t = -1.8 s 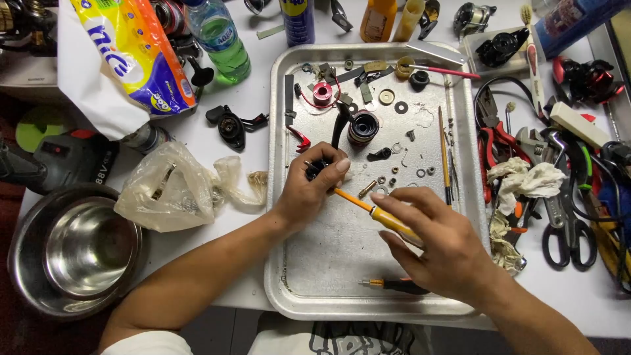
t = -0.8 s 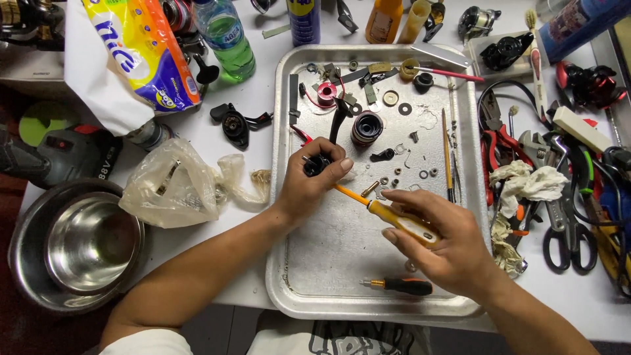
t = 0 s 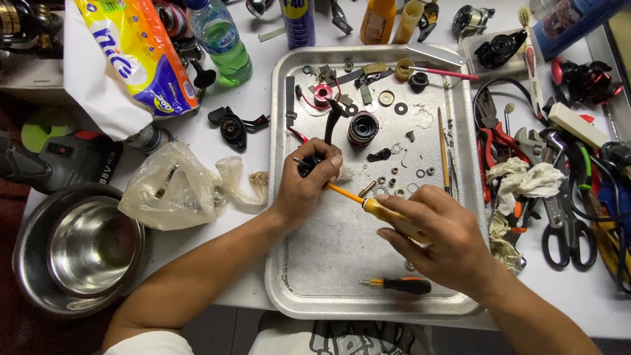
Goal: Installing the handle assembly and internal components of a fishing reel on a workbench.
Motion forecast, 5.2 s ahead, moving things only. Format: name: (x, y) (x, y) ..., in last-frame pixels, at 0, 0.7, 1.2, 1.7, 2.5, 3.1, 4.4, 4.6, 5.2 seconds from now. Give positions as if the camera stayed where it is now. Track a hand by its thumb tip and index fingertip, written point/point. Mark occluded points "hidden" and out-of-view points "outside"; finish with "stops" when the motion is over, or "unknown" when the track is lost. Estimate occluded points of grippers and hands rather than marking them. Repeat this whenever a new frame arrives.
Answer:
yellow screwdriver: (381, 210) (383, 211) (385, 210) (384, 211) (401, 203) (397, 202) (390, 206) (388, 209) (382, 211)
left hand: (339, 160)/(334, 167) (341, 160)/(337, 167) (341, 158)/(334, 165) (343, 161)/(339, 169) (326, 148)/(324, 155) (329, 152)/(331, 158) (330, 150)/(332, 156) (330, 152)/(334, 159) (340, 170)/(338, 175)
right hand: (382, 232)/(383, 200) (410, 243)/(403, 199) (409, 227)/(405, 190) (396, 227)/(408, 204) (415, 219)/(420, 202) (409, 214)/(406, 196) (405, 223)/(397, 212) (404, 228)/(395, 219) (387, 224)/(371, 197)

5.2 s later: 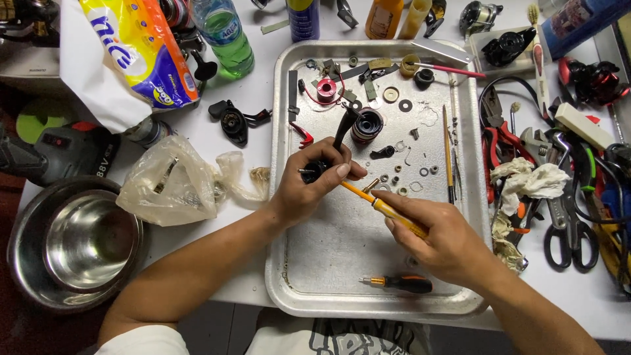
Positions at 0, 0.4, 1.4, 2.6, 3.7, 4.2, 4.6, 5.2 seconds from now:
yellow screwdriver: (386, 210) (373, 202) (391, 199) (389, 204) stops
left hand: (345, 167)/(342, 172) (346, 170)/(349, 175) (338, 157)/(336, 162) (337, 154)/(333, 158) (335, 152)/(333, 155) (336, 150)/(341, 153) stops
right hand: (391, 223)/(375, 195) (387, 217)/(369, 193) (403, 218)/(413, 185) (400, 220)/(404, 192) (399, 218)/(401, 192) (394, 225)/(412, 187) (398, 235)/(399, 189) (401, 227)/(401, 197)

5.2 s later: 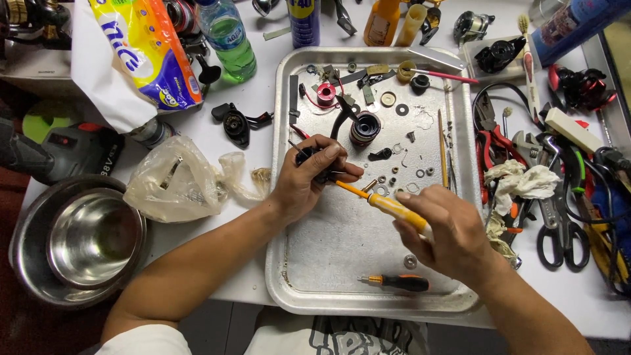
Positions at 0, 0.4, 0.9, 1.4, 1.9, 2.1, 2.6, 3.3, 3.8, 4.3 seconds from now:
black fishing reel body: (318, 162) (322, 163) (323, 166) (322, 168) (318, 166) (318, 166) (318, 166) (301, 149) (337, 184) (345, 197)
yellow screwdriver: (386, 205) (404, 205) (400, 197) (397, 197) (388, 202) (387, 201) (382, 199) (388, 206) (362, 225) (364, 227)
left hand: (335, 147)/(343, 152) (333, 143)/(343, 149) (329, 144)/(343, 151) (334, 152)/(348, 157) (345, 162)/(356, 160) (346, 164)/(356, 159) (345, 168)/(357, 162) (296, 124)/(320, 127) (311, 152)/(362, 160) (325, 171)/(374, 180)
right hand: (399, 224)/(399, 195) (415, 218)/(417, 202) (412, 209)/(416, 194) (409, 208)/(413, 192) (392, 211)/(382, 185) (390, 207)/(380, 185) (392, 207)/(375, 187) (394, 216)/(388, 198) (372, 238)/(366, 218) (371, 234)/(369, 219)

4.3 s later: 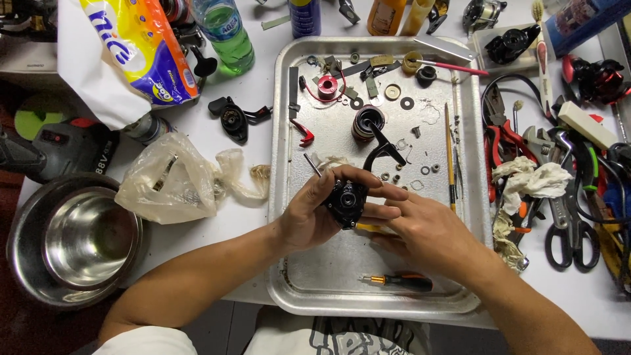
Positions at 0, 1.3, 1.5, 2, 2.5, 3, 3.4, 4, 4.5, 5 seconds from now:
black fishing reel body: (347, 198) (324, 165) (326, 166) (333, 173) (332, 174) (326, 170) (316, 163) (320, 161) (321, 162) (325, 177)
thin metal precision screwdriver: hidden hidden hidden hidden (541, 195) (510, 169) (387, 175) (380, 197) (379, 199) (380, 202)
left hand: (327, 171)/(378, 181) (315, 144)/(350, 147) (318, 149)/(353, 154) (327, 156)/(358, 156) (326, 158)/(359, 160) (321, 157)/(349, 154) (319, 162)/(340, 146) (324, 166)/(344, 149) (331, 173)/(349, 158) (343, 186)/(362, 176)
right hand: (374, 235)/(372, 219) outside (540, 348)/(507, 311) (498, 213)/(508, 219) (534, 199)/(533, 208) (507, 180)/(494, 170) (410, 211)/(397, 186) (393, 216)/(388, 218) (392, 221)/(384, 215) (387, 216)/(364, 186)

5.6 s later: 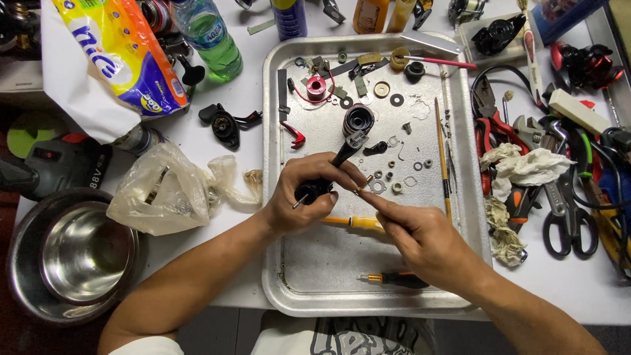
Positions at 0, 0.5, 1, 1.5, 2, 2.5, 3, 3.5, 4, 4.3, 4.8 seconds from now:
black fishing reel body: (315, 187) (314, 188) (312, 182) (327, 172) (336, 186) (376, 188) (324, 181) (324, 180) (327, 185) (329, 189) (328, 193)
thin metal precision screwdriver: (363, 195) (362, 195) (362, 194) (396, 167) (372, 177) (413, 172) (383, 163) (383, 197) (382, 202) (381, 204) (364, 196)
left hand: (334, 199)/(355, 189) (334, 198)/(354, 191) (333, 193)/(350, 186) (317, 173)/(338, 125) (346, 215)/(349, 143) (335, 207)/(354, 128) (344, 181)/(363, 150) (354, 189)/(367, 148) (361, 193)/(372, 160) (365, 197)/(364, 143) (356, 198)/(362, 136)
right hand: (384, 223)/(358, 191) (383, 227)/(360, 191) (383, 225)/(355, 190) (383, 204)/(394, 209) (352, 192)/(348, 183) (392, 197)/(379, 171) (397, 184)/(391, 166) (403, 212)/(387, 200) (402, 214)/(384, 206) (401, 221)/(375, 199) (396, 229)/(367, 195)

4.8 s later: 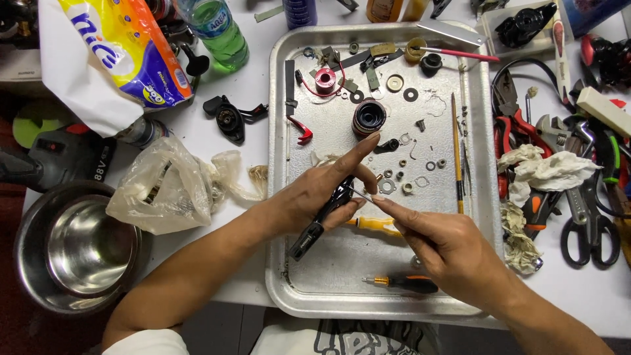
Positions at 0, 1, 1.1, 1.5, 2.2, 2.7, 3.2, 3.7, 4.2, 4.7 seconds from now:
black fishing reel body: (335, 198) (337, 200) (338, 200) (338, 200) (336, 202) (321, 195) (316, 192) (314, 201) (315, 200) (320, 200)
thin metal precision screwdriver: (373, 200) (368, 199) (368, 199) (368, 200) (382, 208) (393, 209) (400, 203) (402, 203) (398, 211) (395, 215)
left hand: (364, 203)/(372, 140) (348, 203)/(377, 148) (347, 204)/(379, 150) (343, 205)/(378, 152) (357, 207)/(371, 179) (363, 192)/(356, 191) (350, 203)/(334, 124) (338, 216)/(344, 117) (344, 214)/(350, 123) (353, 211)/(354, 134)
right hand: (405, 236)/(376, 200) (400, 234)/(376, 199) (402, 233)/(376, 199) (408, 228)/(376, 201) (401, 219)/(384, 192) (413, 230)/(395, 199) (421, 226)/(392, 218) (433, 225)/(403, 224) (429, 228)/(398, 234) (423, 235)/(397, 231)

